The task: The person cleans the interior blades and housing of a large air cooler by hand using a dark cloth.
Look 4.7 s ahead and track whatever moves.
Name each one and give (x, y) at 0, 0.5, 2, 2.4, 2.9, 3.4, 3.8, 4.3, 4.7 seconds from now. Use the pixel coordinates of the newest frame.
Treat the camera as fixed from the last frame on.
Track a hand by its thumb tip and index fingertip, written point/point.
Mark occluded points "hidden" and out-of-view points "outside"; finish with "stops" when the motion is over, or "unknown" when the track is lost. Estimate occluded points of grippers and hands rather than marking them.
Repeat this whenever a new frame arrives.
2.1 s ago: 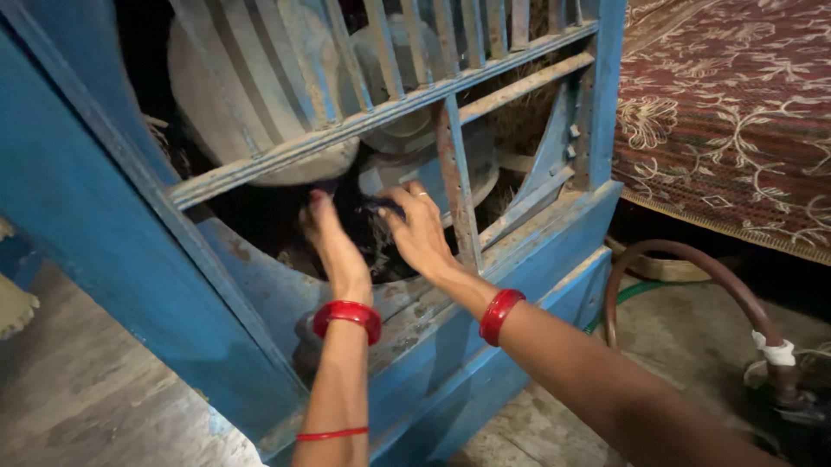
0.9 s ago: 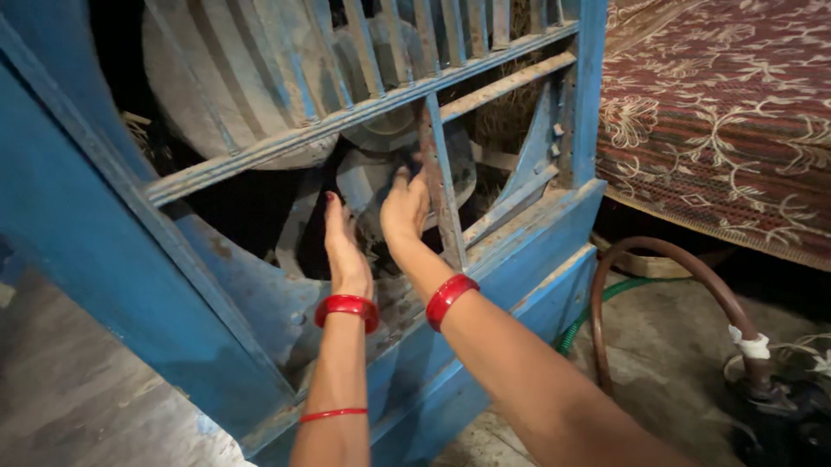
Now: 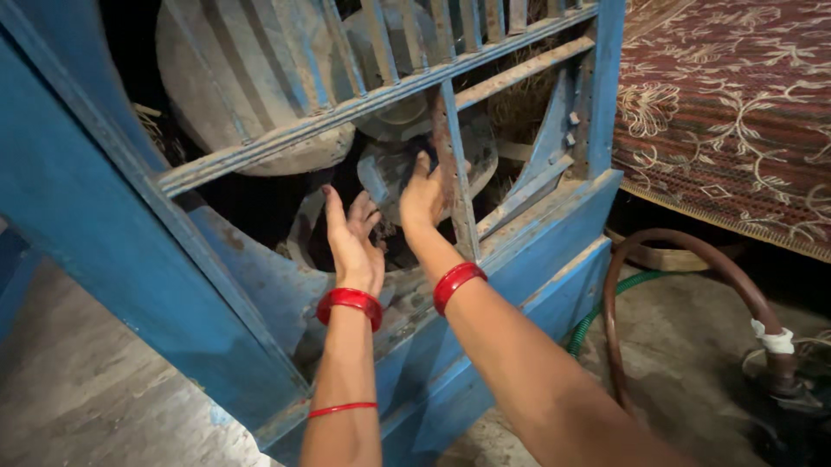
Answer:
dark blue cloth: (421, 153) (385, 173) (357, 172) (362, 180) (381, 220) (385, 227) (392, 252) (378, 232) (361, 222)
left hand: (324, 198)/(366, 193) (323, 202)/(354, 191) (315, 210)/(348, 195) (315, 208)/(341, 206) (307, 212)/(328, 210) (309, 213)/(315, 206) (308, 211)/(333, 206) (305, 216)/(330, 202) (301, 212)/(332, 199)
right hand: (424, 152)/(453, 149) (381, 186)/(377, 171) (370, 179)/(355, 167) (377, 188)/(360, 175) (392, 218)/(379, 211) (400, 231)/(384, 226) (413, 255)/(390, 244) (397, 233)/(376, 224) (379, 232)/(360, 224)

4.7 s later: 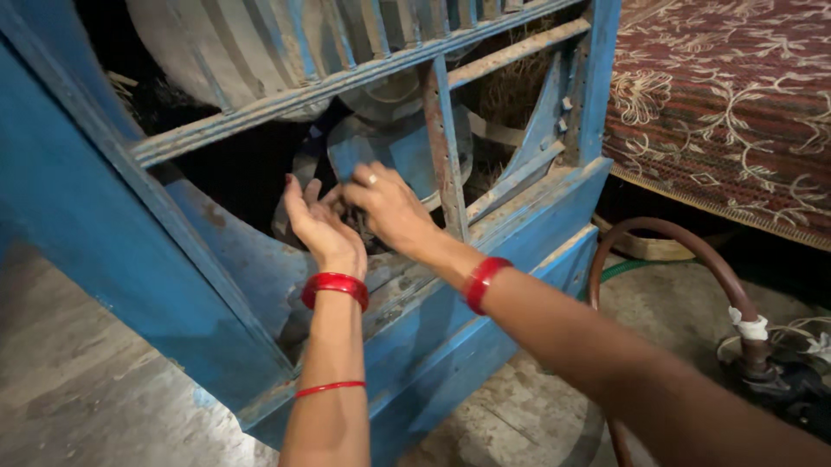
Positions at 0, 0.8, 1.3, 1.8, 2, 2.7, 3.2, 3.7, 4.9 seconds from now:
dark blue cloth: (351, 197) (359, 206) (368, 170) (365, 162) (366, 201) (377, 199) (321, 154) (340, 185) (321, 217)
left hand: (288, 184)/(320, 173) (290, 188)/(317, 179) (286, 184)/(312, 169) (291, 186)/(311, 170) (288, 184)/(312, 168) (289, 188)/(322, 175) (295, 185)/(334, 181) (292, 189)/(321, 186) (259, 184)/(291, 179)
right hand: (368, 208)/(350, 199) (381, 213)/(363, 206) (386, 184)/(371, 176) (386, 167)/(371, 157) (388, 210)/(369, 201) (392, 200)/(368, 160) (339, 171)/(317, 151) (359, 192)/(345, 173) (334, 231)/(316, 216)

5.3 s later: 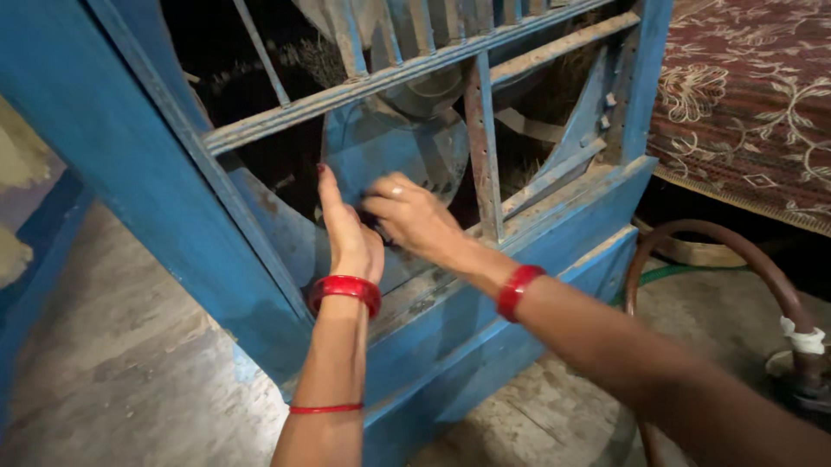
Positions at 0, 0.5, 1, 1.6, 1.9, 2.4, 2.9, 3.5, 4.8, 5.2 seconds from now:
dark blue cloth: (370, 208) (367, 211) (403, 221) (374, 288) (300, 420) outside outside (302, 455) (263, 423) (420, 231)
dusty blue cooler fan rotor with blades: (423, 78) (418, 74) (417, 81) (390, 94) stops
left hand: (320, 174)/(343, 168) (324, 179)/(358, 166) (320, 177)/(335, 160) (357, 260)/(375, 251) (299, 429)/(310, 382) outside/(261, 461) outside outside (221, 424)/(235, 415) (374, 228)/(385, 232)
right hand: (384, 220)/(368, 207) (381, 229)/(371, 221) (419, 232)/(402, 223) (367, 266)/(362, 259) (287, 415)/(280, 382) outside outside outside (284, 388)/(249, 387) (447, 206)/(408, 194)

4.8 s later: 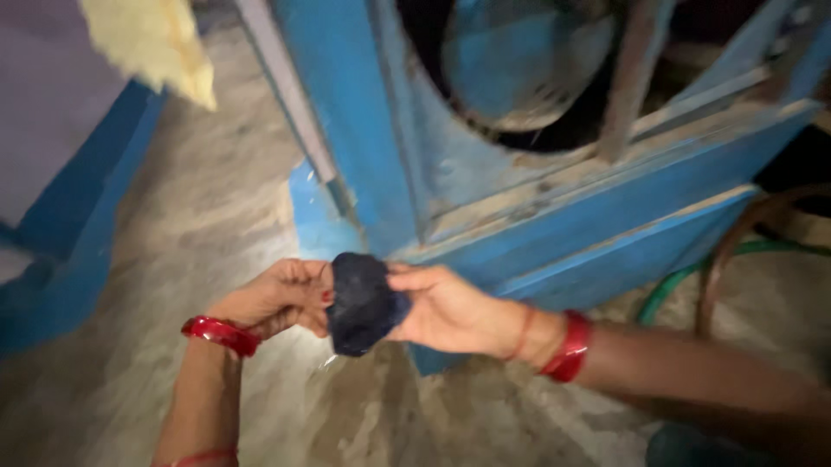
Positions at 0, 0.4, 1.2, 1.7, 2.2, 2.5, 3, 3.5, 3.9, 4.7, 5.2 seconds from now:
dark blue cloth: (364, 304) (547, 151) (487, 115) (502, 130) (524, 136) (485, 119) (522, 122) (535, 110) (479, 105) (535, 134) (505, 19)
dusty blue cooler fan rotor with blades: (545, 26) (545, 26) outside outside outside outside outside outside outside outside outside
left hand: (328, 297)/(337, 293) (499, 141)/(502, 151) (451, 79)/(474, 75) (453, 74)/(449, 86) (451, 79)/(458, 87) (458, 84)/(459, 84) (472, 94)/(460, 92) (450, 81)/(444, 98) (451, 76)/(463, 77) (459, 91)/(440, 97) (456, 89)/(439, 103)
right hand: (390, 276)/(355, 270) (586, 127)/(541, 111) (503, 147)/(485, 124) (518, 150)/(503, 131) (532, 147)/(520, 134) (499, 151)/(486, 131) (535, 132)/(527, 99) (536, 125)/(528, 89) (487, 138)/(478, 115) (548, 155)/(537, 136) (516, 42)/outside

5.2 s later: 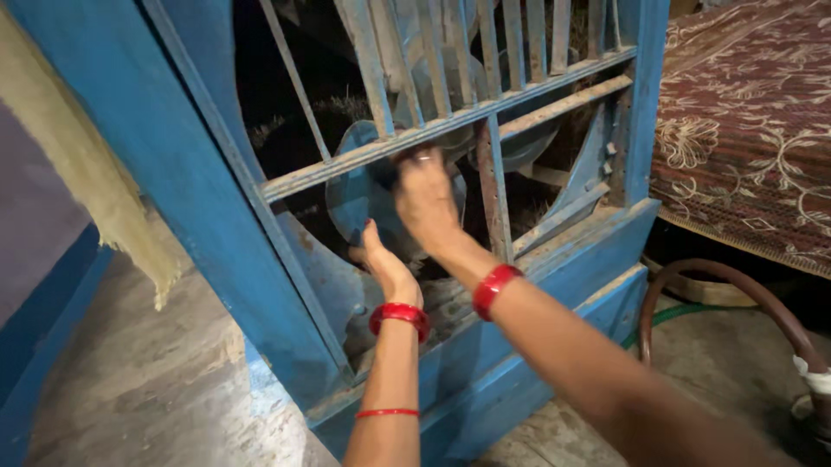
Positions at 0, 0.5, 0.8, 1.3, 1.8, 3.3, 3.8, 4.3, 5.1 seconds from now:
dark blue cloth: (393, 171) (408, 199) (372, 178) (421, 204) (428, 188) (436, 192) (433, 195) (437, 185) (426, 236)
left hand: (368, 223)/(359, 231) (363, 227)/(362, 221) (366, 224)/(361, 224) (360, 230)/(358, 229) (361, 223)/(355, 218) (363, 233)/(366, 227) (363, 231)/(364, 228) (368, 229)/(363, 227) (380, 224)/(398, 212)
right hand: (406, 185)/(392, 157) (422, 214)/(400, 175) (379, 170)/(365, 125) (437, 207)/(422, 179) (441, 204)/(444, 166) (450, 194)/(467, 159) (447, 215)/(460, 167) (449, 197)/(468, 155) (443, 250)/(429, 217)

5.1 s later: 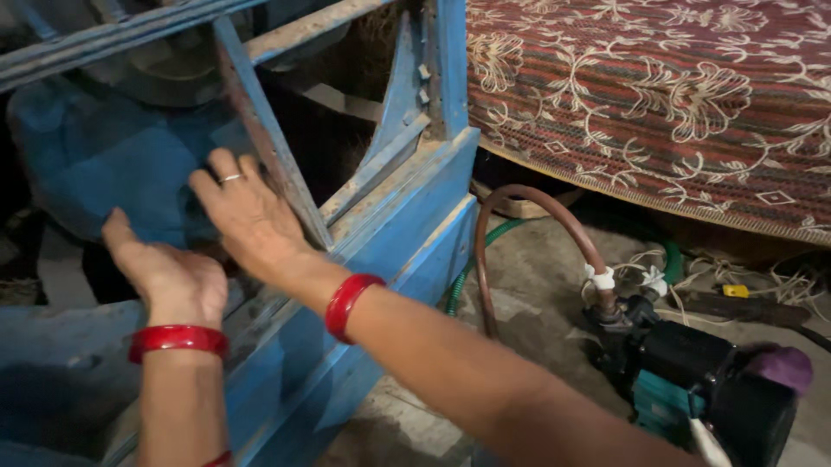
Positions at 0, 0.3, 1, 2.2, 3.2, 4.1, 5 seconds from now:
dark blue cloth: (197, 211) (192, 226) (205, 219) (217, 232) (123, 262) (110, 242) (178, 193)
dusty blue cooler fan rotor with blades: (166, 52) (162, 51) (170, 59) (182, 49) (150, 54) (131, 52) (132, 24)
left hand: (109, 208)/(150, 181) (108, 207)/(152, 180) (115, 212)/(153, 185) (118, 211)/(158, 188) outside outside/(48, 191) outside
right hand: (232, 225)/(192, 185) (222, 234)/(191, 210) (229, 218)/(207, 195) (238, 238)/(216, 210) (163, 268)/(116, 260) (157, 250)/(95, 234) (185, 199)/(167, 175)

